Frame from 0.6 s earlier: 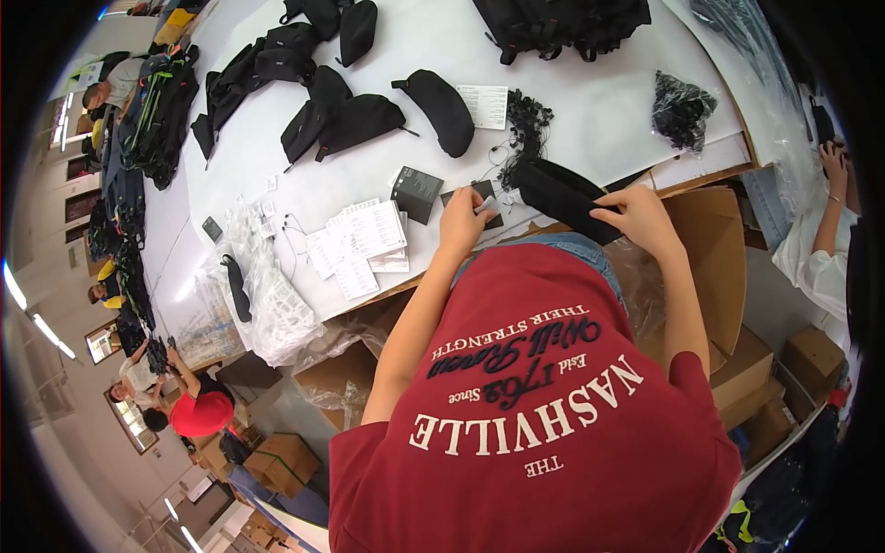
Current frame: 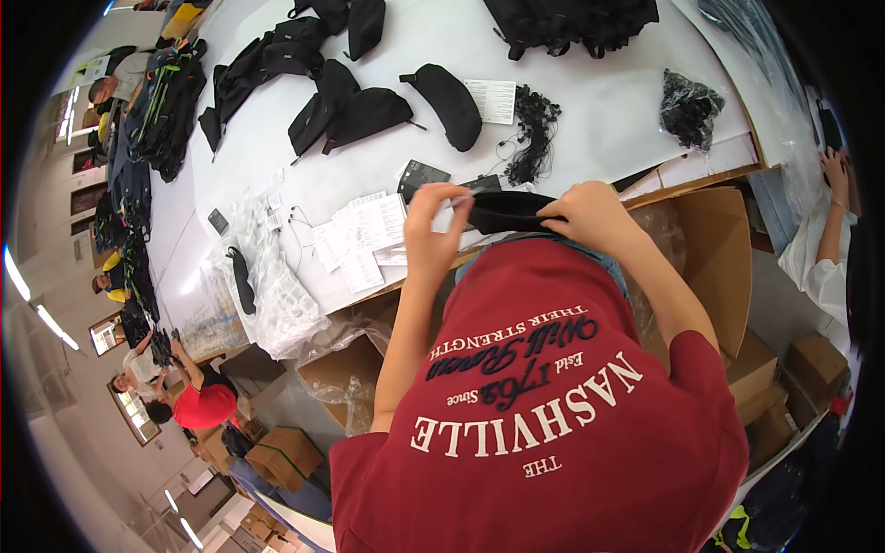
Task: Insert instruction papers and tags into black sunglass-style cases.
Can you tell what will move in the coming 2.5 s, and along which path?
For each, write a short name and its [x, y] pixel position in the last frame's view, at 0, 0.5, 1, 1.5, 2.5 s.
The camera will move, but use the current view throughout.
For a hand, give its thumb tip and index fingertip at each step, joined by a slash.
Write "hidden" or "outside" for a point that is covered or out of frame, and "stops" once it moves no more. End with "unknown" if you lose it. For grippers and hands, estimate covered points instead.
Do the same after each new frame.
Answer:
black zippered case: [509, 212] [452, 186] [425, 185] [491, 205] [483, 172]
left hand: [466, 203]/[461, 193] [436, 201]/[407, 178] [403, 179]/[418, 164] [494, 193]/[495, 182] [426, 179]/[422, 161]
right hand: [549, 223]/[548, 214] [508, 213]/[502, 197] [516, 197]/[510, 197] [516, 119]/[512, 106] [515, 205]/[495, 160]

